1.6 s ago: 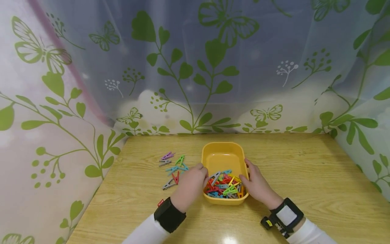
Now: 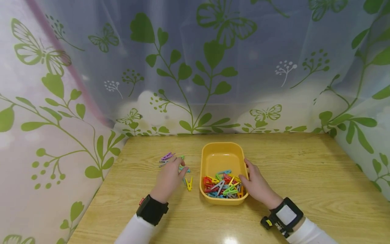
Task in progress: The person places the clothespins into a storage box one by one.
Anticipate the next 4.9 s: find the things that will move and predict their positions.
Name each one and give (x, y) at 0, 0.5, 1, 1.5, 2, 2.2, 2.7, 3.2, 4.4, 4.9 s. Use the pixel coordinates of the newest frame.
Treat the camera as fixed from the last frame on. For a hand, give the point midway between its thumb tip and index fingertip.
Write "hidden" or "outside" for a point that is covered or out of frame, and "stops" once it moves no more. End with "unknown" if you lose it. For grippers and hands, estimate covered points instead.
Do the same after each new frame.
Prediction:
gray clothespin: (169, 185) (171, 185) (172, 185) (184, 181) (198, 176) (212, 179) (220, 184) stops
left hand: (187, 166) (174, 179) (174, 184) (174, 176) (197, 175) (206, 178) (215, 184) (216, 187) (191, 171) (187, 174)

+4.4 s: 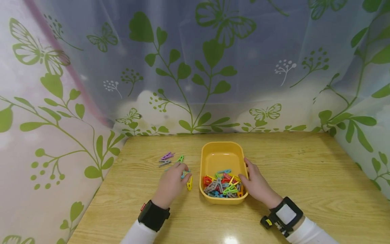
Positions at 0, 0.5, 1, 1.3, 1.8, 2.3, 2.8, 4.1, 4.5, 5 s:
yellow clothespin: (190, 184) (190, 184) (189, 184) (189, 185) (191, 183) (196, 171) (212, 180) (215, 182) (215, 182) (213, 176)
left hand: (191, 171) (186, 174) (187, 179) (187, 180) (188, 179) (193, 171) (208, 178) (211, 180) (210, 180) (208, 177)

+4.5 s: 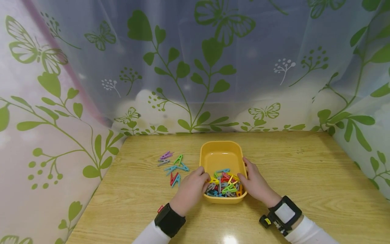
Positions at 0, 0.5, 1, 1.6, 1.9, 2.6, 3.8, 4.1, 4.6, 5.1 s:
yellow clothespin: (214, 181) (212, 175) (213, 165) stops
blue clothespin: (176, 180) (176, 180) (176, 180) (176, 180) (177, 180) (178, 180) (180, 173) (190, 170) (206, 179) (209, 183)
left hand: (209, 179) (207, 176) (189, 169) (173, 174) (174, 179) (177, 179) (178, 174) (187, 170) (201, 177) (204, 180)

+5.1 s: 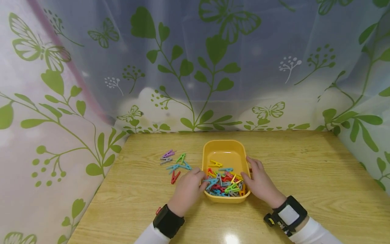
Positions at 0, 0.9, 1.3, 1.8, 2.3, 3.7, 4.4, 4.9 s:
red clothespin: (175, 178) (175, 178) (175, 178) (178, 176) (178, 177) (204, 173) (216, 174) (226, 177)
left hand: (207, 179) (193, 169) (177, 171) (178, 177) (178, 177) (203, 174) (217, 173) (223, 173)

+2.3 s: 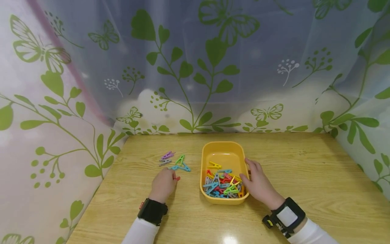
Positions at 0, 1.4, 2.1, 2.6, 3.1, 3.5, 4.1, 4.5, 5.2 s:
red clothespin: (177, 178) (203, 174) (215, 175) (225, 178) (225, 181) (222, 183) stops
left hand: (177, 178) (202, 175) (216, 174) (222, 175) (223, 178) (216, 175) (170, 158) (162, 161) (163, 165)

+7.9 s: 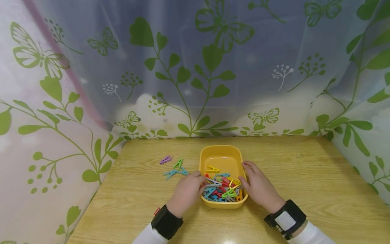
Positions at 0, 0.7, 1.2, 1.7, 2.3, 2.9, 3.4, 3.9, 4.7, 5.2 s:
purple clothespin: (166, 160) (166, 160) (166, 160) (166, 160) (167, 160) (165, 163) (185, 156) (215, 168) (228, 186) (225, 184)
left hand: (206, 183) (200, 177) (178, 166) (169, 159) (168, 159) (165, 162) (185, 156) (213, 168) (227, 183) (217, 172)

